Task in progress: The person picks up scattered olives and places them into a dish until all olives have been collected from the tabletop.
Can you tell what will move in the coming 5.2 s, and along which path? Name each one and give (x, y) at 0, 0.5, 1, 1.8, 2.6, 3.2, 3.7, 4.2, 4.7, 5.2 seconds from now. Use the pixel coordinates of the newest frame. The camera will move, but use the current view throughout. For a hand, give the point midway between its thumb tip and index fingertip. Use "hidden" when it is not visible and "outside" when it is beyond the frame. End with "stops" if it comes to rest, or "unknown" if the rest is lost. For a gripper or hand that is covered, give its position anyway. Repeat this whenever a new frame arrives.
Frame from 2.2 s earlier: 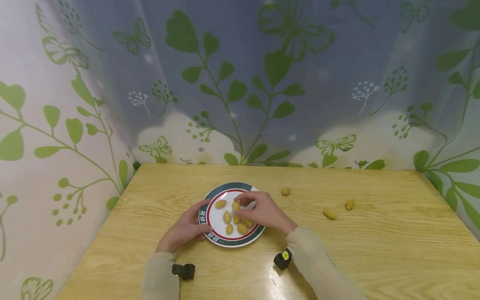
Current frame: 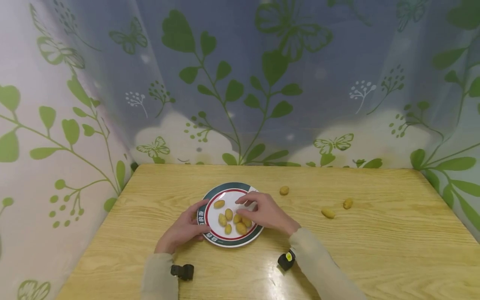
right hand: (237, 206) (244, 205) (252, 207) (268, 208) (295, 209) (311, 208) (320, 210) stops

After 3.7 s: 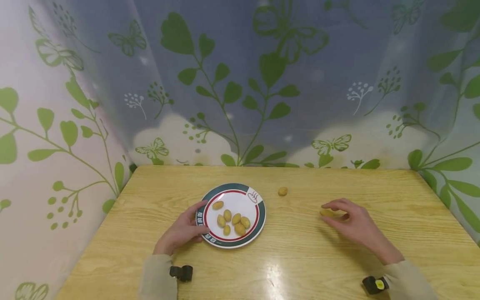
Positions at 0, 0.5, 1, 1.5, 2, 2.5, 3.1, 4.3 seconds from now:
yellow-green olive: (326, 212) (326, 212) (326, 213) (326, 213) (324, 214) (319, 212) (307, 208) (279, 200)
right hand: (318, 210) (323, 209) (323, 211) (322, 211) (320, 211) (316, 209) (305, 206) (277, 199)

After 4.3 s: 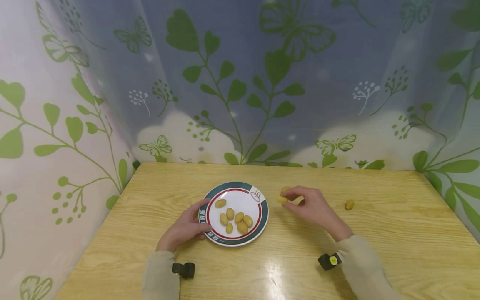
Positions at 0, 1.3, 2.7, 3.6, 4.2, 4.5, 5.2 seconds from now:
yellow-green olive: (282, 199) (251, 203) (229, 204) (224, 207) stops
right hand: (280, 198) (251, 202) (230, 202) (229, 202) (235, 200) (239, 199) (249, 199)

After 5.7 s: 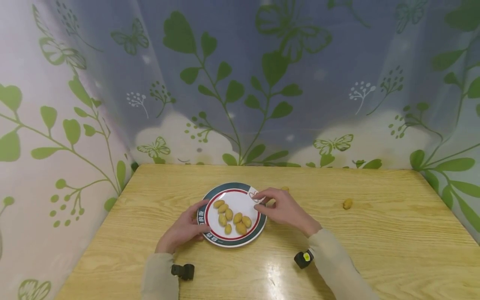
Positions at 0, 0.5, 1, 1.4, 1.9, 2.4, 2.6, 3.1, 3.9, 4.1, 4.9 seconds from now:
right hand: (254, 201) (263, 201) (269, 202) (276, 202) (286, 201) (296, 201) (299, 200) (311, 198) (330, 199) (333, 198) (344, 199)

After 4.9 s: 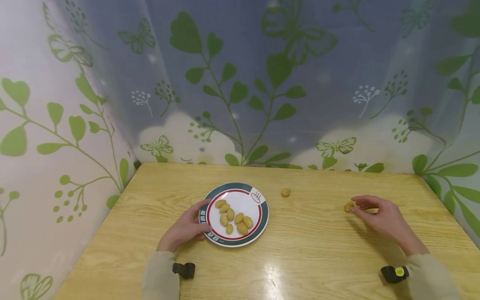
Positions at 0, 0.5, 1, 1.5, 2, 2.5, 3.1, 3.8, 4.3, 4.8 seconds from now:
yellow-green olive: (349, 206) (349, 206) (349, 206) (348, 207) (348, 207) (346, 207) (339, 207) (328, 206) (318, 206) (309, 204)
right hand: (346, 201) (344, 202) (340, 204) (340, 205) (340, 206) (339, 205) (334, 204) (323, 204) (314, 203) (305, 202)

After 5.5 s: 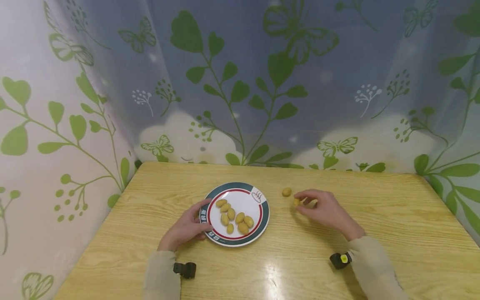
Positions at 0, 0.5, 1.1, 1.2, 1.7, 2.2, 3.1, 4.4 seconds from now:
yellow-green olive: (296, 202) (285, 201) (268, 203) (266, 203) (258, 204) (252, 207) (246, 210) (247, 210)
right hand: (293, 201) (282, 201) (266, 201) (264, 202) (256, 204) (250, 206) (248, 207) (260, 198)

